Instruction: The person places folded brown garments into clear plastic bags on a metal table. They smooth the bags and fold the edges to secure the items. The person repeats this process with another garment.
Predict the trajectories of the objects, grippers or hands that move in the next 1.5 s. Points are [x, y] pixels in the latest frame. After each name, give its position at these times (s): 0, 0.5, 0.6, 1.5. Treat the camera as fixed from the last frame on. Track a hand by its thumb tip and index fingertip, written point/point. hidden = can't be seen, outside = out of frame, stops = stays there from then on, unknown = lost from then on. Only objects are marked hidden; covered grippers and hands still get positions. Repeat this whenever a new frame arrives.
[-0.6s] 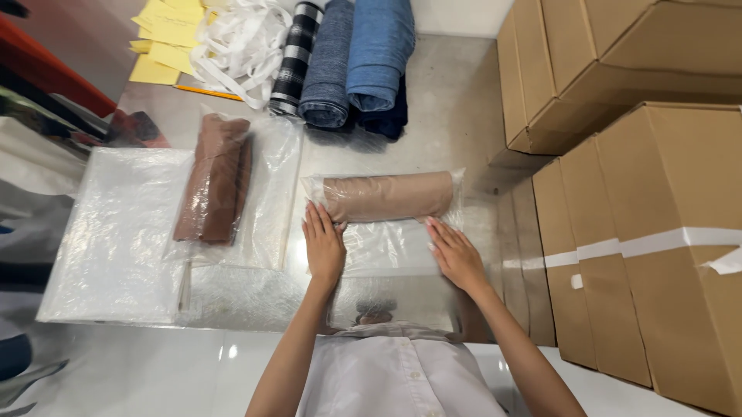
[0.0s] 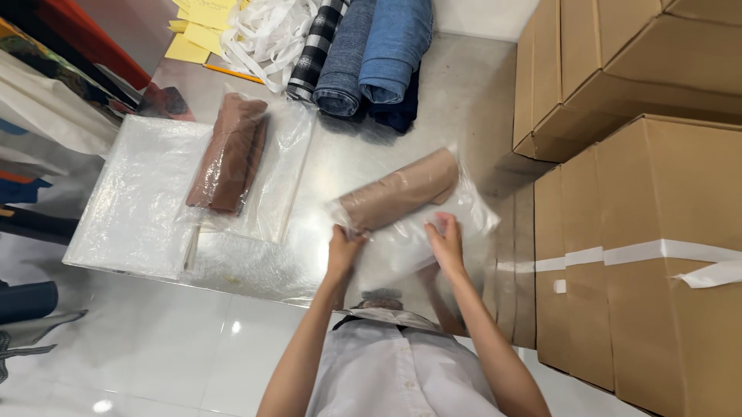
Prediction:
tan rolled garment in clear plastic bag: [402, 197] [409, 196] [408, 194] [270, 150]
left hand: [370, 239]/[351, 233] [394, 196]/[352, 164] [409, 197]/[377, 168] [267, 156]/[245, 153]
right hand: [426, 223]/[437, 214] [443, 241]/[465, 223] [441, 241]/[452, 224] [307, 165]/[307, 151]

